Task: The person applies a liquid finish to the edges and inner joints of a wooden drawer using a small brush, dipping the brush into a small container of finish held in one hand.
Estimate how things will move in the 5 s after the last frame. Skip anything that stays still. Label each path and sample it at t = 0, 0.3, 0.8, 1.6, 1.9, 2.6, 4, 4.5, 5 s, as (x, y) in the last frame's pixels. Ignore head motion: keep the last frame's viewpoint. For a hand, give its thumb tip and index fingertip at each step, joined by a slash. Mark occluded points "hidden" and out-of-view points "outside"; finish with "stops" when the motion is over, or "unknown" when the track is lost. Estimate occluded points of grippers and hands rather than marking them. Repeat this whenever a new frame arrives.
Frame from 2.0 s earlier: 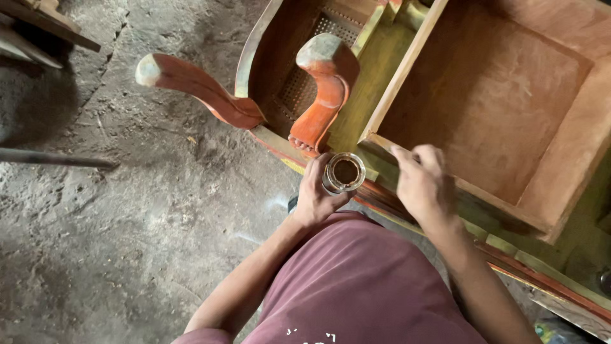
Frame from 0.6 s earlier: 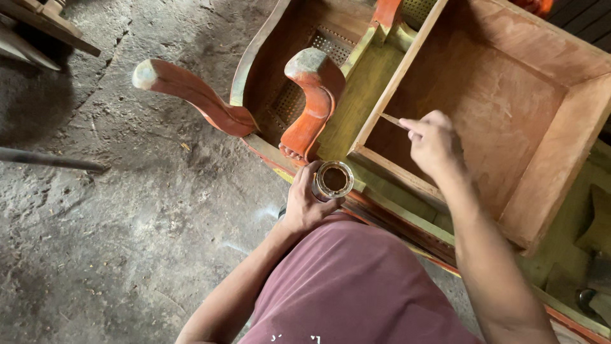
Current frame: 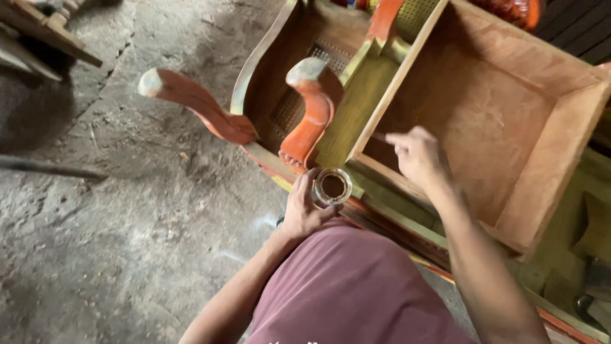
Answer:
small open can of brown finish: (331, 187) (333, 186) (331, 188) (331, 189) (332, 189) (333, 187) (345, 236) (362, 270) (353, 242)
small dark-handled paintbrush: (387, 139) (378, 163) (373, 172) (374, 163) (373, 170) (392, 183) (352, 246) (395, 291) (409, 277)
left hand: (339, 207)/(321, 169) (338, 205)/(322, 168) (336, 206)/(321, 170) (332, 207)/(322, 169) (334, 207)/(323, 169) (336, 206)/(322, 168) (331, 253)/(349, 211) (353, 290)/(361, 245) (349, 264)/(356, 218)
right hand: (402, 140)/(391, 133) (391, 181)/(381, 165) (385, 185)/(374, 172) (388, 181)/(378, 164) (384, 183)/(374, 171) (400, 198)/(392, 183) (359, 250)/(357, 248) (409, 304)/(412, 300) (415, 297)/(421, 291)

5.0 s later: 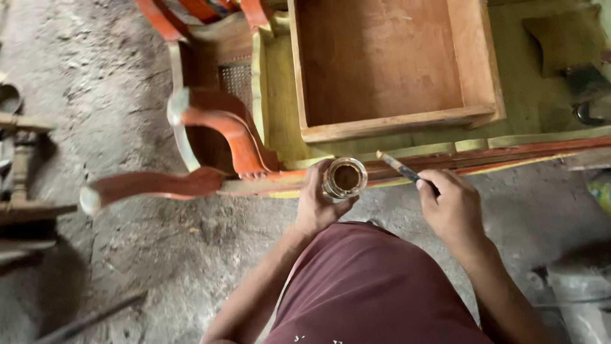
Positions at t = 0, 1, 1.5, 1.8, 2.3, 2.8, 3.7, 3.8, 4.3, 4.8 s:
small open can of brown finish: (345, 179) (311, 165) (314, 164) (314, 166) (315, 166) (316, 167) (313, 164) (314, 163) (324, 159) (324, 157)
small dark-handled paintbrush: (406, 171) (354, 146) (355, 145) (344, 144) (350, 136) (339, 142) (360, 149) (379, 141) (366, 143) (405, 136)
left hand: (355, 197)/(332, 159) (318, 187)/(297, 142) (320, 185)/(301, 142) (320, 186)/(302, 144) (319, 188)/(304, 145) (319, 186)/(305, 145) (319, 183)/(304, 143) (318, 184)/(304, 142) (329, 179)/(315, 138) (329, 177)/(317, 138)
right hand: (420, 183)/(422, 175) (362, 165)/(356, 147) (364, 161)/(359, 144) (354, 165)/(349, 147) (361, 150)/(353, 137) (354, 161)/(342, 143) (364, 163)/(362, 147) (382, 159)/(381, 142) (373, 166)/(367, 143) (411, 160)/(408, 139)

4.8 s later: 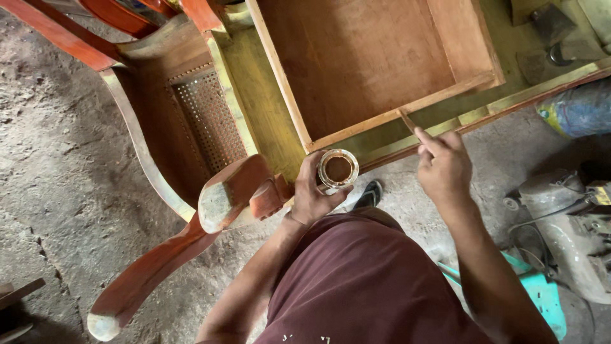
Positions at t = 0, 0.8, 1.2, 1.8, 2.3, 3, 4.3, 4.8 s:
small open can of brown finish: (337, 169) (342, 168) (338, 166) (338, 167) (337, 170) (332, 170) (369, 158) (369, 159)
small dark-handled paintbrush: (412, 127) (383, 139) (391, 135) (427, 120) (393, 137) (419, 121) (444, 109) (450, 108)
left hand: (349, 189)/(323, 151) (352, 185)/(328, 148) (350, 184)/(324, 147) (351, 186)/(324, 150) (351, 189)/(323, 150) (345, 188)/(323, 152) (376, 179)/(358, 139) (372, 180)/(358, 139)
right hand: (424, 150)/(417, 130) (398, 154)/(389, 142) (401, 163)/(394, 137) (431, 140)/(424, 121) (408, 157)/(401, 137) (424, 142)/(419, 120) (456, 130)/(449, 106) (456, 122)/(449, 103)

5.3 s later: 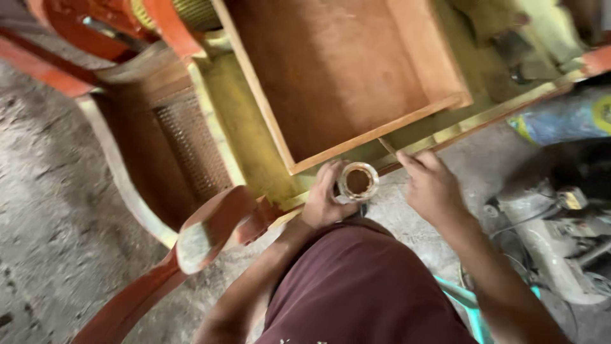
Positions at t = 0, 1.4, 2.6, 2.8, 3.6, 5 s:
small open can of brown finish: (357, 183) (378, 197) (396, 154) (395, 152) stops
small dark-handled paintbrush: (394, 153) (410, 195) (444, 122) (436, 117) (429, 125) (429, 121)
left hand: (357, 205)/(345, 162) (377, 220)/(376, 174) (404, 174)/(384, 138) (404, 170)/(382, 134) stops
right hand: (412, 175)/(403, 152) (424, 198)/(426, 191) (451, 133)/(451, 122) (436, 135)/(440, 116) (435, 146)/(432, 128) (434, 141)/(430, 128)

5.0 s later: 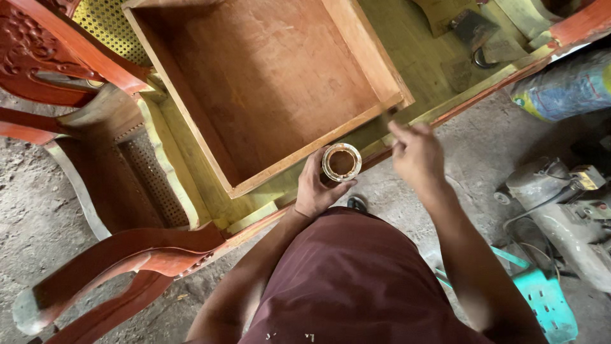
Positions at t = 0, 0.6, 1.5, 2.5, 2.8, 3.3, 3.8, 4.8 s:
small open can of brown finish: (341, 162) (343, 162) (344, 181) (328, 182) (331, 186) (331, 186) (300, 205) (295, 204)
small dark-handled paintbrush: (391, 122) (426, 109) (409, 86) (386, 151) (395, 131) (358, 156) (357, 158) (333, 162)
left hand: (354, 184)/(327, 146) (354, 183)/(331, 146) (361, 195)/(323, 174) (349, 193)/(309, 176) (348, 199)/(314, 175) (348, 202)/(312, 174) (313, 217)/(279, 196) (308, 215)/(276, 193)
right hand: (398, 144)/(394, 129) (433, 129)/(423, 111) (439, 81)/(414, 85) (406, 164)/(391, 149) (407, 151)/(398, 131) (375, 176)/(368, 155) (367, 176)/(358, 159) (358, 177)/(342, 163)

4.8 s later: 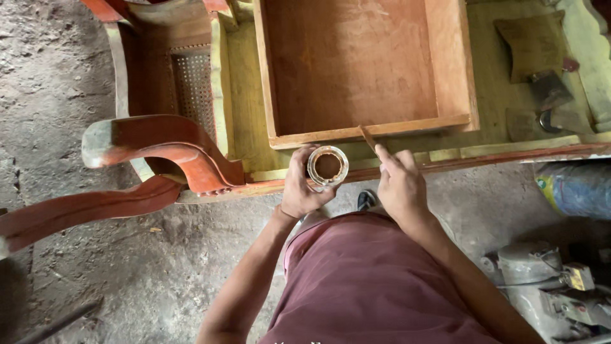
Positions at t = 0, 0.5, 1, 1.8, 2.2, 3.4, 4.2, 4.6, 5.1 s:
small open can of brown finish: (327, 166) (330, 170) (326, 170) (330, 172) (332, 171) (328, 166) (332, 159) (281, 172) (271, 179)
small dark-handled paintbrush: (373, 145) (392, 145) (413, 144) (376, 150) (395, 170) (401, 166) (425, 176) (369, 158) (313, 141)
left hand: (334, 183)/(315, 149) (335, 187)/(317, 152) (331, 190)/(312, 152) (334, 191)/(321, 151) (335, 190)/(319, 153) (334, 185)/(321, 149) (345, 175)/(324, 144) (296, 187)/(262, 159) (275, 199)/(253, 160)
right hand: (391, 168)/(382, 149) (407, 164)/(398, 145) (419, 163)/(414, 143) (392, 169)/(386, 154) (405, 180)/(404, 168) (406, 175)/(405, 162) (430, 186)/(429, 172) (380, 171)/(373, 157) (329, 158)/(317, 145)

